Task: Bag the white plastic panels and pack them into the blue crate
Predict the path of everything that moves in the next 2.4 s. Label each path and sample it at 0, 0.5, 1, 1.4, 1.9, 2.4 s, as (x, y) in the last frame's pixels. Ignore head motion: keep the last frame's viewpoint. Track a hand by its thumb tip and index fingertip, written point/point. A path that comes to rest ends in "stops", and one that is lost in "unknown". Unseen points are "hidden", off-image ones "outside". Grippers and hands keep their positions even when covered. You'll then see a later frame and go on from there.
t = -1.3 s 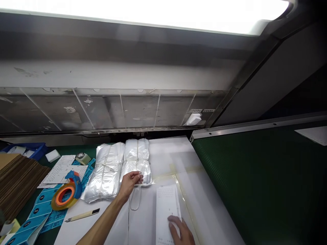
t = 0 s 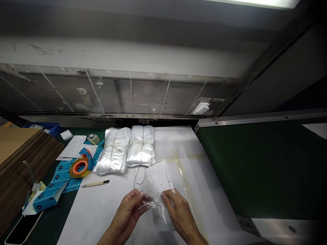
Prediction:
white slotted plastic panels: (161, 189) (173, 215) (159, 224) (153, 239) (114, 234) (72, 229)
clear plastic bag: (154, 195) (154, 185) (154, 188) (154, 204) (127, 211) (91, 220)
left hand: (144, 192)/(143, 200) (150, 180)/(153, 181) (146, 191)/(151, 187) (140, 211)/(154, 218) unknown
right hand: (164, 194)/(161, 200) (190, 223)/(185, 219) (176, 224)/(174, 213) (168, 233)/(167, 232) unknown

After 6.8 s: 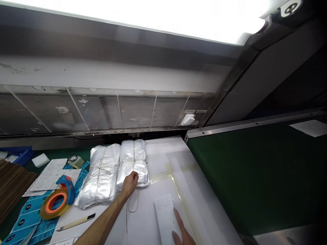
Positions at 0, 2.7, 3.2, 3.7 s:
white slotted plastic panels: (168, 220) outside outside (113, 225)
clear plastic bag: (133, 171) (125, 229) (117, 235) (106, 242)
right hand: (176, 229)/(175, 211) (144, 241)/outside unknown

